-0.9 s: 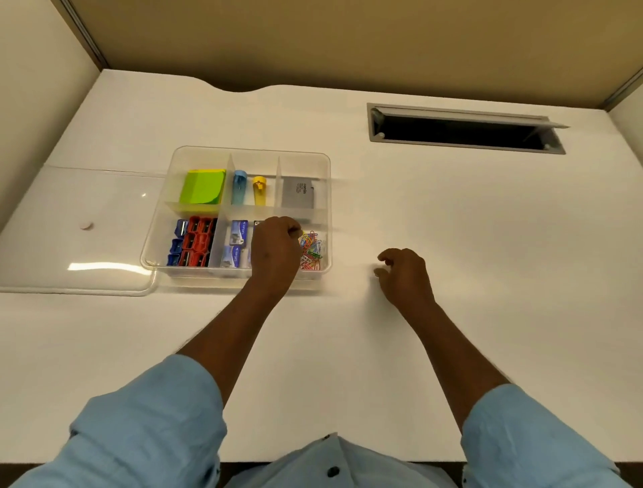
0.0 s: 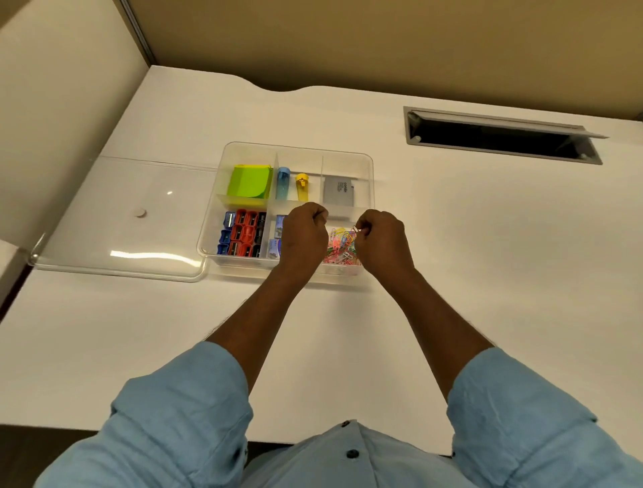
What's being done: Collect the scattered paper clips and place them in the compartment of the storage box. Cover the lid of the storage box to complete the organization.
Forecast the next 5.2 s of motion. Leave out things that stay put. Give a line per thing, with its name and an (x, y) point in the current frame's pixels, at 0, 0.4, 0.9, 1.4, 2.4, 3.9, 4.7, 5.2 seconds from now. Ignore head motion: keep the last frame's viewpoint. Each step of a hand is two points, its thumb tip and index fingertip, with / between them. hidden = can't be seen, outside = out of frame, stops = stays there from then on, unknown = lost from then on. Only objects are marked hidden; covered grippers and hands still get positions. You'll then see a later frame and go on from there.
clear plastic storage box lid: (141, 213) (141, 213) (141, 213) (141, 210) (77, 37) (299, 196) (296, 202) (296, 201)
left hand: (313, 210)/(320, 211) (221, 188)/(223, 190) (52, 238)/(15, 253) (41, 245)/(29, 252) outside/(24, 51) (208, 205)/(206, 200) (212, 199)/(206, 194) (211, 198)/(207, 220)
right hand: (368, 233)/(358, 228) (325, 224)/(327, 216) (213, 216)/(211, 210) (162, 290)/(164, 265) (134, 33)/(141, 94) (368, 212)/(377, 201) (373, 223)/(372, 229) (373, 218)/(372, 218)

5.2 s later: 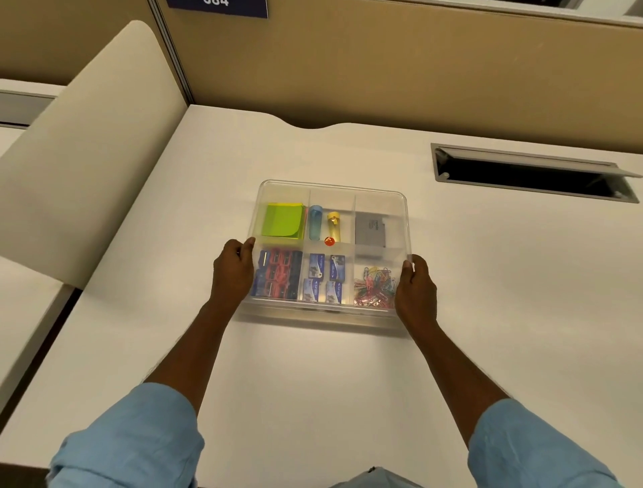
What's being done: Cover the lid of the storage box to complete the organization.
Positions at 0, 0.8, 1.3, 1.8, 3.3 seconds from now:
left hand: (249, 239)/(245, 260) (253, 206)/(247, 193) (262, 178)/(264, 193) (262, 182)/(261, 193) (322, 286)/(292, 233)
right hand: (409, 262)/(405, 259) (402, 231)/(420, 209) (394, 203)/(400, 189) (397, 203)/(400, 189) (343, 284)/(366, 241)

